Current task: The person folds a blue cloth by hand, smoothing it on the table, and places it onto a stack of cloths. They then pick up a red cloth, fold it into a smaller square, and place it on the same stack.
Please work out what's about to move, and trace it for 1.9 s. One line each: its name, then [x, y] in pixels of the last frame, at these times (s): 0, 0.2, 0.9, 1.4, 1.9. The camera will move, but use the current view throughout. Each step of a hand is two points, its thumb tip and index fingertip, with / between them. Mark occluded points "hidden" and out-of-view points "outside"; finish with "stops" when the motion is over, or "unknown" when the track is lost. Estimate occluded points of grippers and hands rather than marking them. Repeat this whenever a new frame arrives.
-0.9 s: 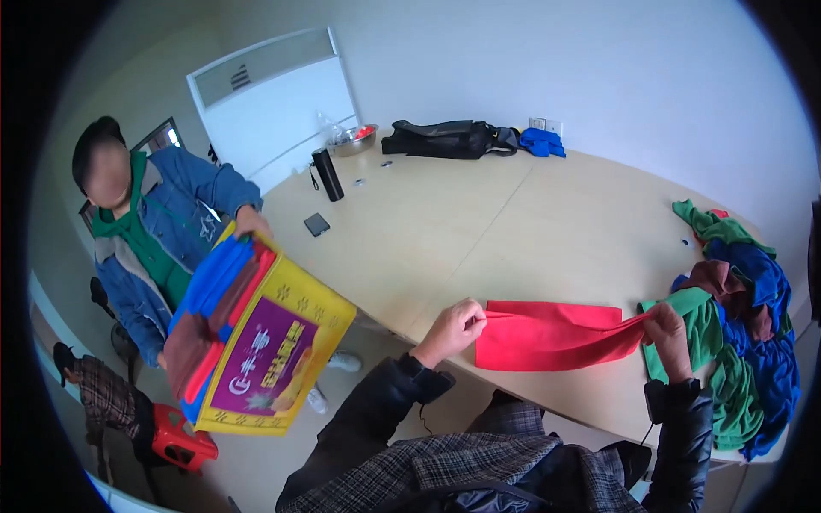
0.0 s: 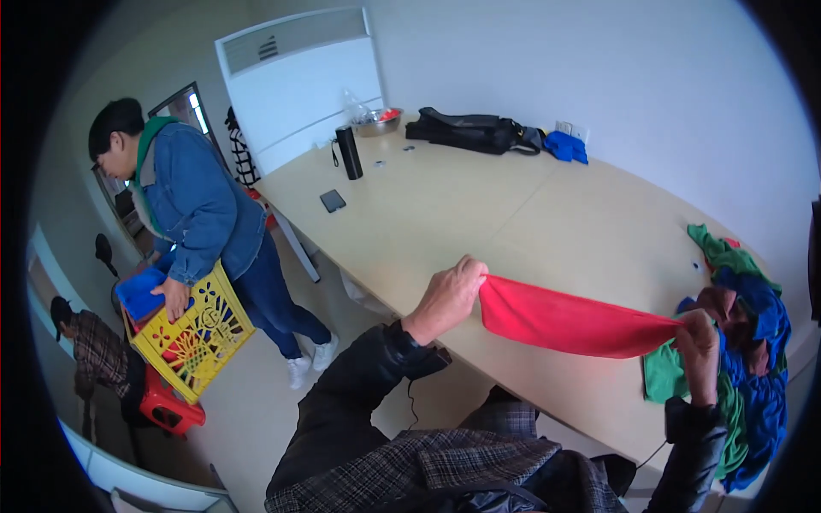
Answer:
red cloth: [573, 324] [666, 304] [808, 314] hidden hidden
left hand: [480, 278]/[481, 272] [595, 247]/[594, 244] [806, 278]/[805, 277] unknown
right hand: [681, 330]/[682, 324] [742, 304]/[744, 300] unknown

